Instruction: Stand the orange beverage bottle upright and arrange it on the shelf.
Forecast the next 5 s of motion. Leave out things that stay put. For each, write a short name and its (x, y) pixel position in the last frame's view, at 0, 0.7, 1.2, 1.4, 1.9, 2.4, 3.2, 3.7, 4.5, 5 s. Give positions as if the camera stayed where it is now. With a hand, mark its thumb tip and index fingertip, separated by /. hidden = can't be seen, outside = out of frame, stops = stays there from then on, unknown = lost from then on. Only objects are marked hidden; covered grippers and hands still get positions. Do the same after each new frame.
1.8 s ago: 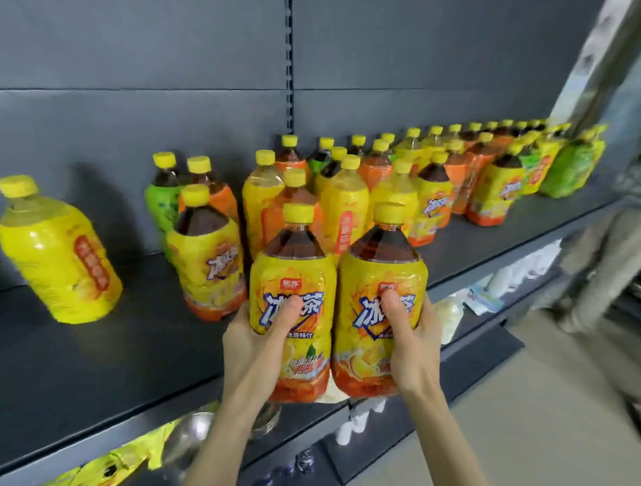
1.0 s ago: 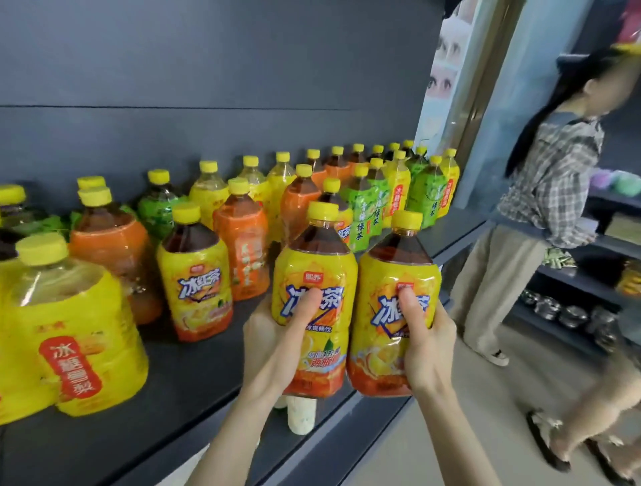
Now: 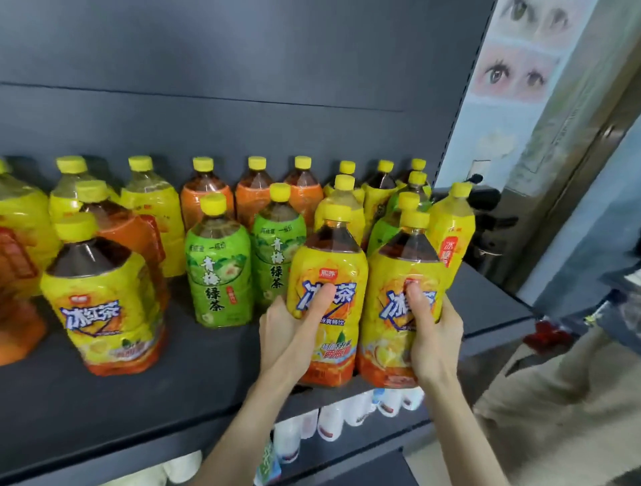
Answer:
iced black tea bottle with yellow label: (327, 301) (421, 282) (409, 264) stops
iced black tea bottle with yellow label: (403, 304) (468, 274) (454, 261) (454, 259) (458, 263) stops
green plum tea bottle: (391, 228) (391, 228) (391, 228) (391, 228) (391, 228) (391, 228) (397, 204) (451, 106) (339, 291) (299, 312)
green plum tea bottle: (409, 195) (409, 195) (409, 195) (409, 195) (409, 195) (409, 195) (418, 199) (485, 93) (405, 268) (350, 295)
left hand: (328, 288)/(321, 289) (440, 277)/(401, 271) (432, 264)/(376, 256) (437, 256)/(374, 253) (429, 233)/(397, 237) (408, 176)/(393, 186) (407, 163)/(388, 173) (452, 11)/(436, 37) (351, 176)/(308, 191) (296, 220)/(283, 229)
right hand: (411, 286)/(403, 285) (477, 266)/(466, 264) (468, 261)/(461, 245) (468, 259)/(462, 245) (497, 244)/(488, 225) (430, 165)/(424, 161) (415, 174)/(413, 172) (497, 28)/(488, 22) (397, 185)/(389, 180) (348, 229)/(335, 221)

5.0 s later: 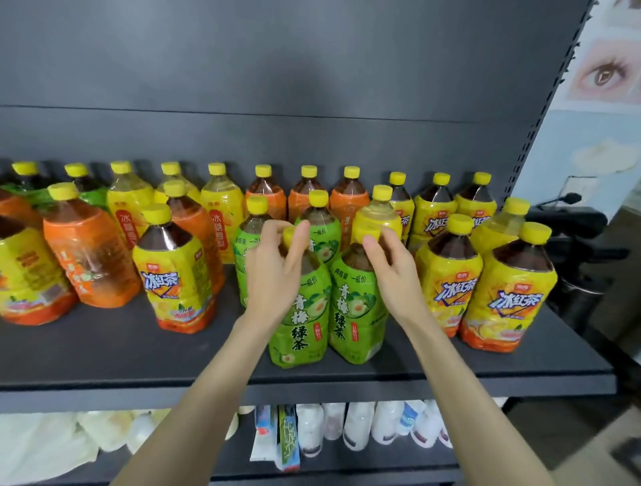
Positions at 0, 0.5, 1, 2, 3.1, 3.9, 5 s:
green plum tea bottle: (299, 306) (298, 296) (120, 321) outside outside outside outside
green plum tea bottle: (359, 301) (358, 293) (231, 298) outside outside stops
left hand: (307, 223)/(300, 230) (303, 296)/(271, 280) (101, 316)/(117, 295) outside outside outside outside
right hand: (361, 236)/(357, 229) (339, 303)/(373, 281) (234, 301)/(261, 275) outside outside outside outside

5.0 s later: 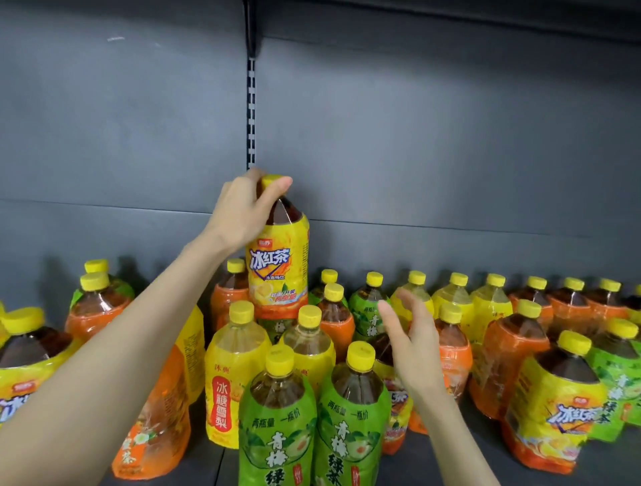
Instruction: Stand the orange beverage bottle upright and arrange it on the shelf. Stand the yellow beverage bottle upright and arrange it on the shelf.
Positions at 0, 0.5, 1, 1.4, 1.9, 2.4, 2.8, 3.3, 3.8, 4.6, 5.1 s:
iced black tea bottle with yellow label: (277, 256) (389, 265) (523, 407) (516, 454) (528, 448) (538, 461) outside outside outside outside outside
iced black tea bottle with yellow label: (394, 401) (394, 401) (394, 401) (393, 388) (436, 430) (431, 437) (570, 465) outside outside outside outside
left hand: (287, 172)/(275, 185) (422, 108)/(413, 137) (481, 336)/(473, 330) (428, 341)/(389, 307) (478, 359)/(433, 332) (483, 437)/(424, 395) outside/(564, 406) outside outside outside outside
right hand: (380, 299)/(391, 283) (393, 258)/(396, 223) (565, 411)/(514, 359) (545, 455)/(515, 406) (540, 442)/(544, 413) (571, 462)/(538, 417) outside outside outside outside outside

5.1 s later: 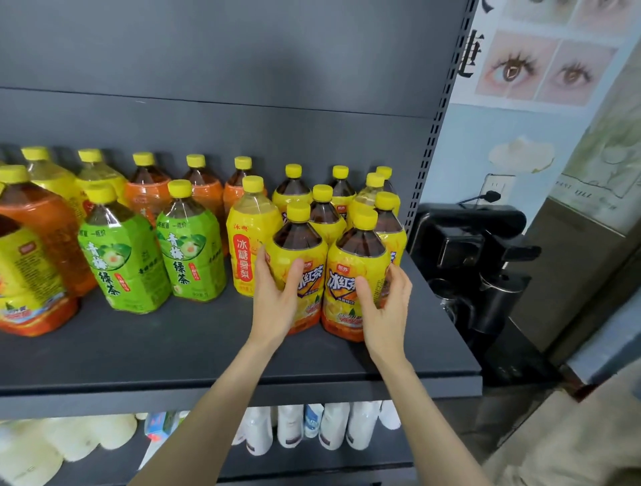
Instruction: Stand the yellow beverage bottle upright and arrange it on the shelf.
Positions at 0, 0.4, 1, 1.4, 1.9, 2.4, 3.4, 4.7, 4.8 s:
yellow pear drink bottle: (251, 235) (251, 235) (255, 243) (258, 242) (254, 249) (233, 279) (268, 302) outside outside
yellow pear drink bottle: (368, 198) (368, 198) (367, 207) (411, 219) (437, 269) (417, 305) (402, 318) outside outside
left hand: (298, 258)/(262, 240) (261, 176)/(251, 172) (263, 174)/(252, 170) (262, 175)/(252, 172) (257, 177)/(246, 175) (230, 197)/(219, 191) (284, 301)/(258, 273) outside outside
right hand: (360, 276)/(384, 259) (386, 190)/(389, 185) (368, 184)/(368, 180) (405, 183)/(407, 177) (451, 206)/(449, 201) (428, 235)/(426, 231) (397, 319)/(412, 287) outside outside

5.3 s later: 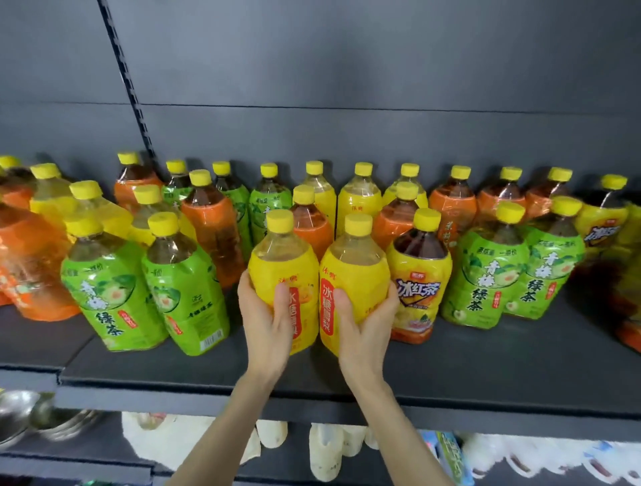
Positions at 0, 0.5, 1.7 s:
yellow pear drink bottle: (284, 284) (289, 269) (285, 275)
yellow pear drink bottle: (355, 288) (351, 279) (340, 264)
iced black tea bottle with yellow label: (417, 279) (417, 279) (359, 342)
left hand: (284, 276)/(256, 257) (287, 270)/(262, 247) (270, 315)/(281, 295)
right hand: (336, 287)/(383, 269) (340, 284)/(384, 265) (343, 330)/(373, 318)

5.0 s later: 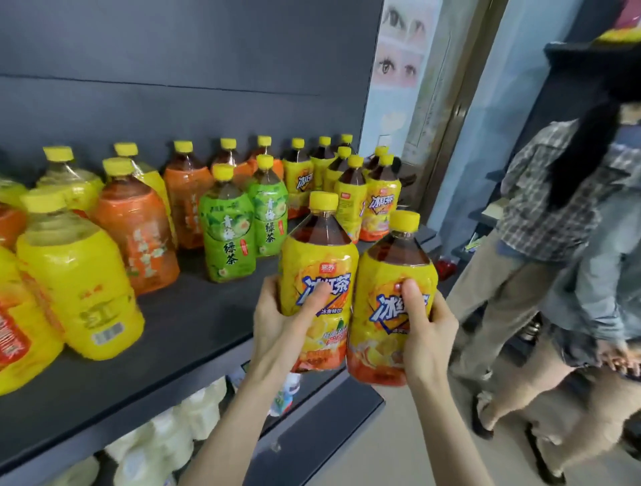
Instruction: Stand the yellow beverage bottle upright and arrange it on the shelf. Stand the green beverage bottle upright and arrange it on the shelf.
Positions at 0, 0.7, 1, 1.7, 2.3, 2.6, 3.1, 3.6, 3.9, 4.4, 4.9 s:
iced black tea bottle with yellow label: (392, 303) (396, 215) (393, 209) (383, 197) (381, 199) (381, 198) (386, 197) stops
iced black tea bottle with yellow label: (317, 286) (351, 213) (365, 209) (369, 206) (362, 208) (349, 203) (363, 203) stops
left hand: (329, 288)/(307, 275) (378, 214)/(331, 219) (385, 211)/(337, 216) (383, 214)/(349, 208) (387, 205)/(339, 210) (378, 197)/(332, 210) (385, 206)/(345, 209) (373, 214)/(373, 212) (337, 228)/(338, 227) (247, 229)/(231, 225) (247, 203)/(213, 204)
right hand: (405, 284)/(399, 291) (404, 201)/(398, 203) (409, 197)/(398, 195) (396, 187)/(387, 183) (392, 192)/(388, 184) (392, 192)/(389, 182) (398, 187)/(394, 179) (413, 197)/(406, 192) (377, 209)/(368, 208) (299, 218)/(294, 218) (268, 199)/(279, 194)

